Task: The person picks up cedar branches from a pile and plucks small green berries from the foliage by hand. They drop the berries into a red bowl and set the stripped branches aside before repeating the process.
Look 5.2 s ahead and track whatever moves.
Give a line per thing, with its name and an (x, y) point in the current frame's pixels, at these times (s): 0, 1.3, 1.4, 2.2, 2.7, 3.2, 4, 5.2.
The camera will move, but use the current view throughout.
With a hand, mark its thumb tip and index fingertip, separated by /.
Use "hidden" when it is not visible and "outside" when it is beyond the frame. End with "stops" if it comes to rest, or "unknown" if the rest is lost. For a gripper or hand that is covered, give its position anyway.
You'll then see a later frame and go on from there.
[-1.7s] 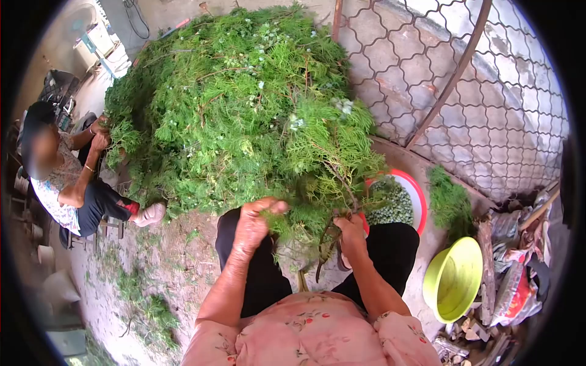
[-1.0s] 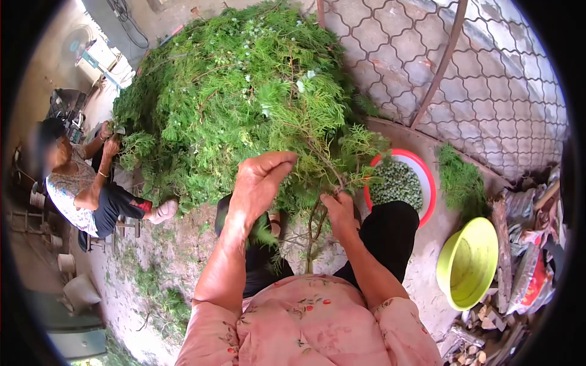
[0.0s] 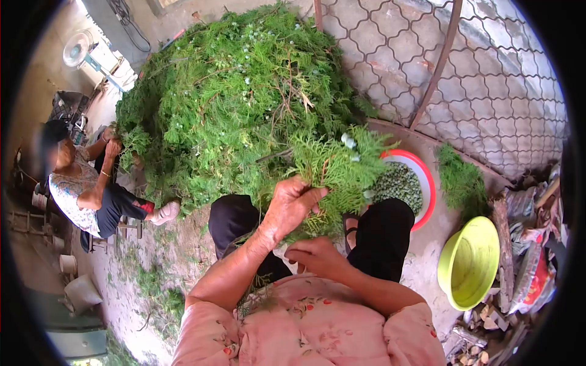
cedar branch with green berries: (325, 183) (313, 226) (313, 226) (285, 233) (286, 233) (301, 222) (313, 216) (321, 222)
bare forked twig: hidden (347, 150) (354, 139) (294, 187) hidden hidden hidden hidden
left hand: (324, 192)/(323, 194) (328, 250)/(325, 219) (328, 244)/(319, 211) (330, 242)/(325, 244) (327, 235)/(326, 223) (324, 233)/(326, 225) (331, 217)/(331, 219) (330, 230)/(323, 233)
right hand: (291, 250)/(290, 252) (358, 173)/(355, 162) (367, 164)/(363, 153) (293, 138)/(299, 127) (258, 177)/(246, 168) (330, 214)/(327, 207) (337, 216)/(334, 214) (352, 214)/(348, 211)

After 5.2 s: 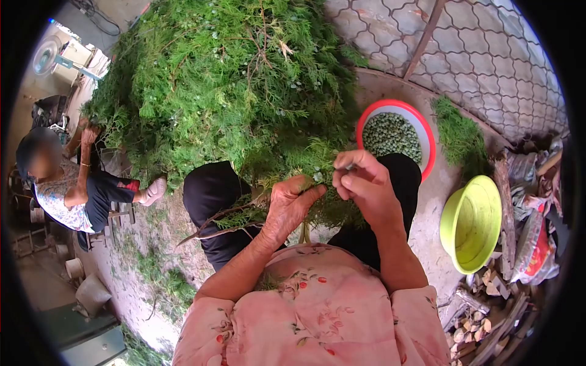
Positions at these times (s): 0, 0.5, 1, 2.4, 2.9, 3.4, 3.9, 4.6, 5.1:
left hand: (322, 192)/(313, 196) (321, 197)/(322, 192) (322, 197)/(314, 193) (310, 180)/(314, 175) (307, 182)/(313, 174) (316, 192)/(317, 183) (320, 193)/(316, 195) (320, 200)/(319, 194) (321, 194)/(321, 189)
right hand: (346, 171)/(341, 168) (337, 174)/(339, 164) (332, 174)/(328, 161) (380, 125)/(371, 120) (346, 152)/(342, 153) (373, 138)/(367, 133) (341, 174)/(339, 163) (347, 166)/(339, 160) (373, 133)/(376, 131)

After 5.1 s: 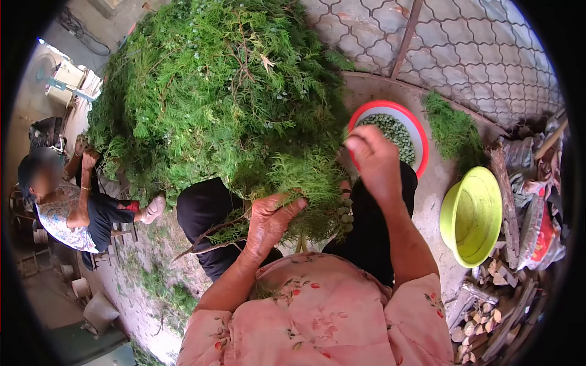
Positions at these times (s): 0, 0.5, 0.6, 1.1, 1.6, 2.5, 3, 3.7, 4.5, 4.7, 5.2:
cedar branch with green berries: (302, 194) (299, 180) (296, 171) (283, 171) (287, 170) (278, 171) (277, 176) (290, 183) (296, 196) (296, 201) (292, 198)
left hand: (305, 205)/(305, 200) (284, 173)/(278, 174) (282, 165)/(276, 165) (252, 145)/(254, 148) (257, 152)/(260, 153) (233, 177)/(208, 165) (282, 175)/(264, 186) (286, 185)/(271, 193) (293, 193)/(289, 191) (298, 196)/(294, 195) (290, 195)/(284, 192)
right hand: (351, 140)/(354, 138) (411, 119)/(406, 120) (413, 122)/(412, 119) (418, 140)/(421, 135) (330, 163)/(327, 161) (318, 170)/(310, 150) (306, 176)/(298, 156) (339, 147)/(331, 146) (330, 162)/(328, 154) (304, 187)/(299, 172) (342, 149)/(338, 153)

